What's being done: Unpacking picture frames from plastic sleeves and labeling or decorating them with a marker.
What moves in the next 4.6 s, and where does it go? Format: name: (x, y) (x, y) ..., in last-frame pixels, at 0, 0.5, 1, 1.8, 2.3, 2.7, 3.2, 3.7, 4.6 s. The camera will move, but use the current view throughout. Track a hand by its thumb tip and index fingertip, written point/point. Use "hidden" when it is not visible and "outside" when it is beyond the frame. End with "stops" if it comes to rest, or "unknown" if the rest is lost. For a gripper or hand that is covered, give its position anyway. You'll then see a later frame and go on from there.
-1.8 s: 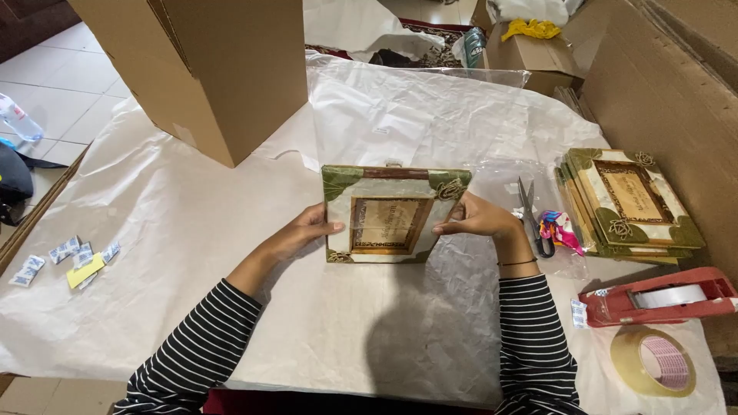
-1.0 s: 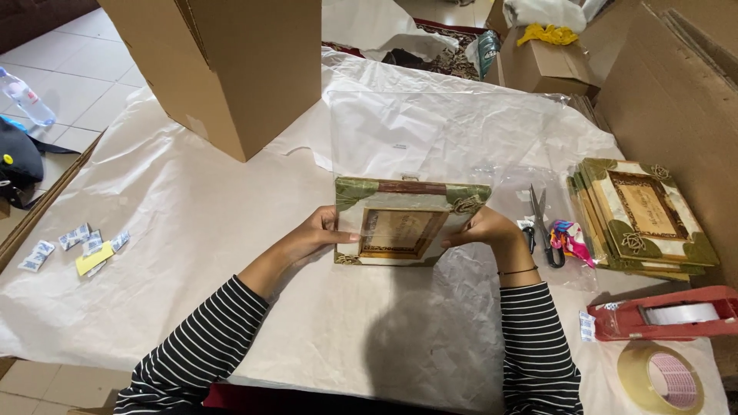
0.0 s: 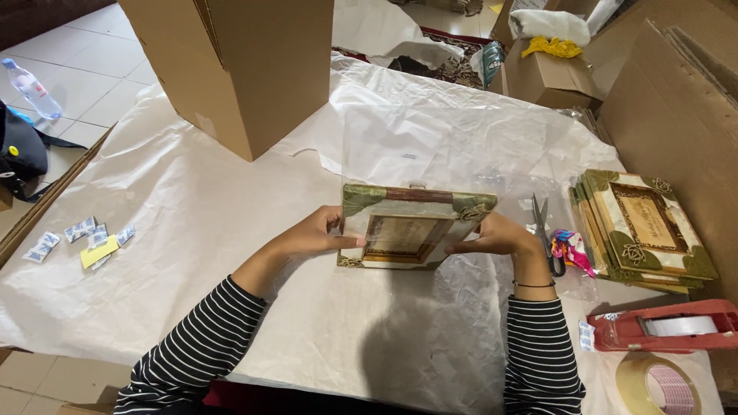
clear plastic sleeve with barcode: (436, 168) (436, 173) (438, 179) (439, 195) (439, 185) (430, 150) (428, 148) (424, 141) (427, 150)
left hand: (370, 244)/(371, 230) (364, 253)/(373, 241) (372, 253)/(383, 227) (371, 258)/(385, 222) (372, 256)/(380, 233) (368, 230)/(366, 225) (368, 233)/(369, 224) (362, 228)/(368, 205) (360, 235)/(365, 210)
right hand: (443, 250)/(434, 227) (433, 247)/(421, 234) (433, 253)/(422, 231) (441, 255)/(431, 244) (446, 252)/(437, 231) (453, 236)/(453, 226) (455, 237)/(457, 229) (454, 231)/(457, 222) (450, 238)/(455, 229)

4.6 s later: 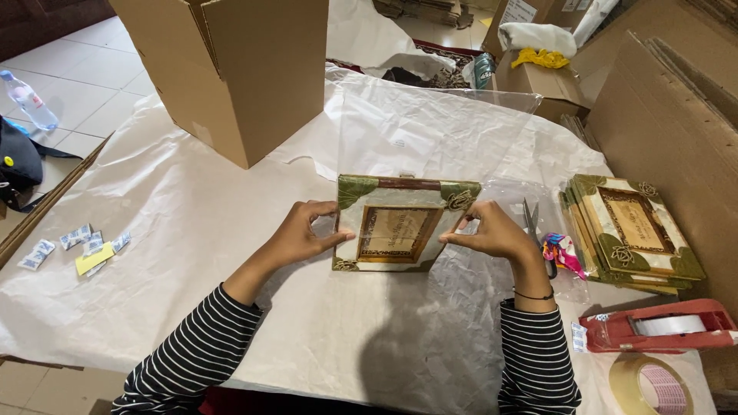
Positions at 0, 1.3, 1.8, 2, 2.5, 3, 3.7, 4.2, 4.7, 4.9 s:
green and cream picture frame: (400, 225) (399, 224) (400, 223) (401, 226) (399, 222) (384, 210) (364, 208) (365, 226) stops
clear plastic sleeve with barcode: (419, 157) (419, 156) (421, 157) (423, 161) (417, 153) (352, 151) (330, 175) (321, 176) stops
left hand: (355, 239)/(360, 215) (353, 238)/(343, 234) (339, 216)/(343, 225) (341, 221)/(347, 224) (342, 241)/(338, 230) (343, 207)/(343, 190) (346, 242)/(348, 239) (327, 230)/(342, 224) (329, 231)/(344, 225) (330, 239)/(342, 231)
right hand: (443, 242)/(448, 234) (444, 242)/(448, 233) (444, 241)/(448, 232) (444, 242)/(447, 232) (442, 237)/(446, 231) (426, 233)/(436, 225) (351, 257)/(350, 248) (399, 221)/(412, 184) (399, 205)/(410, 190) (408, 201)/(411, 192)

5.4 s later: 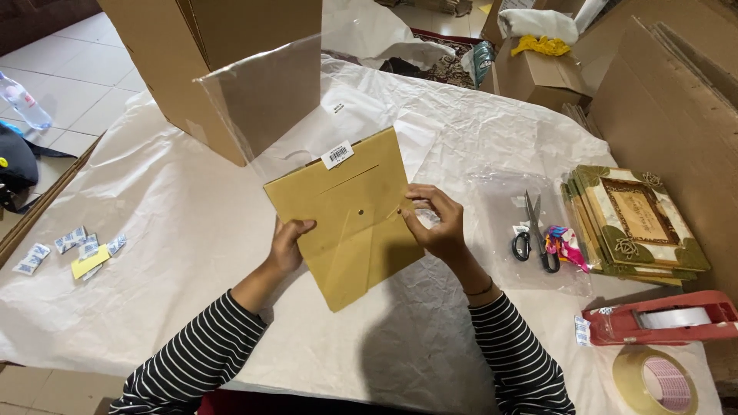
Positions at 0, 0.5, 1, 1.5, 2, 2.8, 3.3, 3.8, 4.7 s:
green and cream picture frame: (348, 219) (364, 239) (366, 237) (367, 240) (368, 243) (373, 243) (370, 246) stops
clear plastic sleeve with barcode: (317, 144) (362, 160) (365, 159) (368, 166) (371, 174) (376, 187) (371, 189) (371, 189) (370, 200)
left hand: (303, 223)/(305, 196) (352, 235)/(350, 222) (358, 239)/(349, 243) (354, 242)/(348, 249) (317, 252)/(321, 243) (351, 278)/(327, 236) (335, 272)/(313, 236) (323, 279)/(349, 257) (321, 273)/(330, 262)
right hand: (401, 210)/(407, 196) (418, 207)/(423, 218) (423, 212)/(423, 225) (426, 218)/(426, 233) (425, 229)/(423, 238) (396, 258)/(435, 235) (414, 254)/(436, 232) (434, 242)/(423, 238) (433, 243)/(418, 243)

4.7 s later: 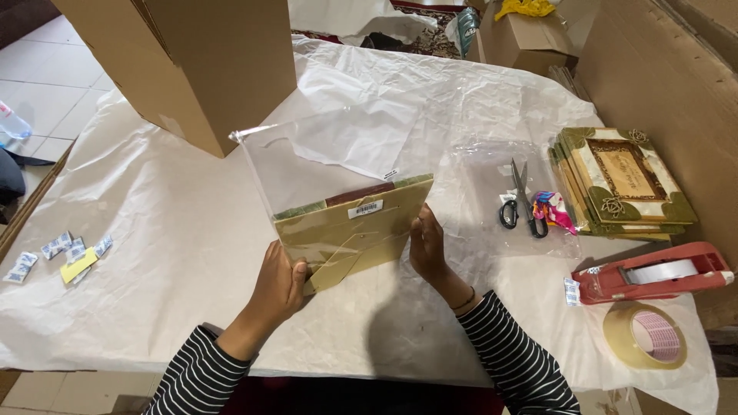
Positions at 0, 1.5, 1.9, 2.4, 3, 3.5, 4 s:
green and cream picture frame: (354, 233) (351, 227) (356, 226) (356, 225) (343, 215) (344, 238) (343, 232)
clear plastic sleeve with barcode: (348, 183) (348, 202) (353, 210) (354, 220) (343, 215) (344, 238) (343, 232)
left hand: (303, 261)/(313, 249) (307, 270)/(307, 251) (303, 256)/(301, 261) (309, 267)/(305, 268) (304, 259)/(306, 244) (334, 307)/(326, 259) (322, 297)/(322, 273)
right hand: (416, 221)/(402, 222) (409, 226)/(403, 230) (406, 227)/(404, 232) (399, 239)/(396, 236) (395, 240)/(402, 238) (409, 259)/(396, 243) (399, 278)/(393, 254)

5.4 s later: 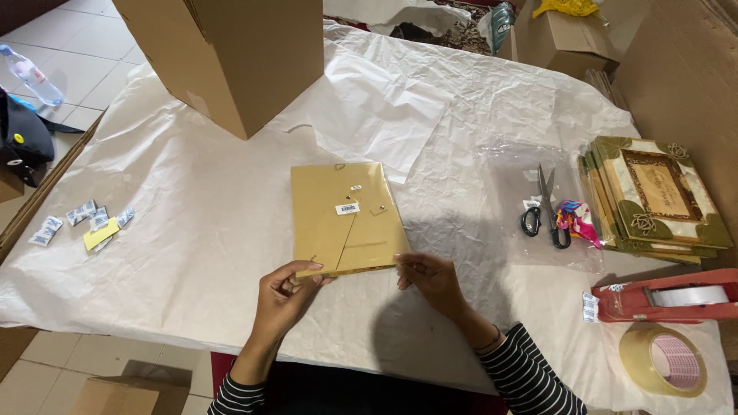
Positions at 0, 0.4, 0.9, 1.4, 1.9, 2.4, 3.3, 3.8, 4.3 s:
green and cream picture frame: (347, 219) (350, 218) (349, 220) (350, 219) (350, 222) (348, 226) (372, 264) (367, 271) (366, 277)
clear plastic sleeve with barcode: (347, 221) (350, 220) (349, 223) (350, 221) (350, 225) (348, 227) (372, 264) (367, 271) (366, 277)
left hand: (320, 280)/(320, 265) (314, 278)/(318, 266) (321, 277)/(323, 267) (318, 275)/(320, 262) (321, 276)/(320, 266) (315, 279)/(317, 275) (315, 232)/(326, 211) (310, 239)/(316, 233) (314, 241)/(315, 244)
right hand: (402, 269)/(397, 257) (408, 268)/(401, 254) (404, 267)/(401, 259) (407, 265)/(402, 255) (404, 269)/(400, 261) (402, 271)/(402, 267) (449, 253)/(454, 234) (432, 255)/(438, 239) (440, 251)/(447, 254)

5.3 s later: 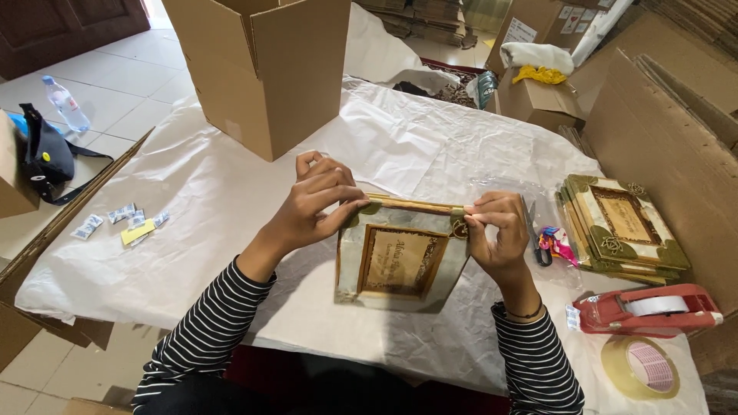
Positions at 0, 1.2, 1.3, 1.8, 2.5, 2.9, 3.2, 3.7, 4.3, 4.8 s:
green and cream picture frame: (399, 255) (409, 239) (409, 240) (410, 241) (416, 245) (421, 245) (426, 244) (425, 253) stops
clear plastic sleeve with barcode: (399, 254) (409, 238) (409, 238) (410, 240) (416, 244) (421, 244) (426, 243) (425, 251) stops
left hand: (367, 201)/(366, 201) (390, 208)/(390, 201) (391, 208)/(392, 203) (399, 205)/(398, 204) (403, 220)/(400, 210) (402, 228)/(411, 221) (409, 239)/(409, 228) (414, 253)/(409, 243) (416, 263)/(409, 257) (420, 256)/(404, 256)
right hand: (465, 215)/(476, 217) (459, 216)/(470, 214) (456, 217)/(466, 212) (449, 213)/(457, 216) (454, 225)/(471, 234) (450, 230)/(453, 231) (440, 246)/(445, 232) (435, 259)/(443, 238) (437, 264)/(443, 255) (433, 260)/(427, 251)

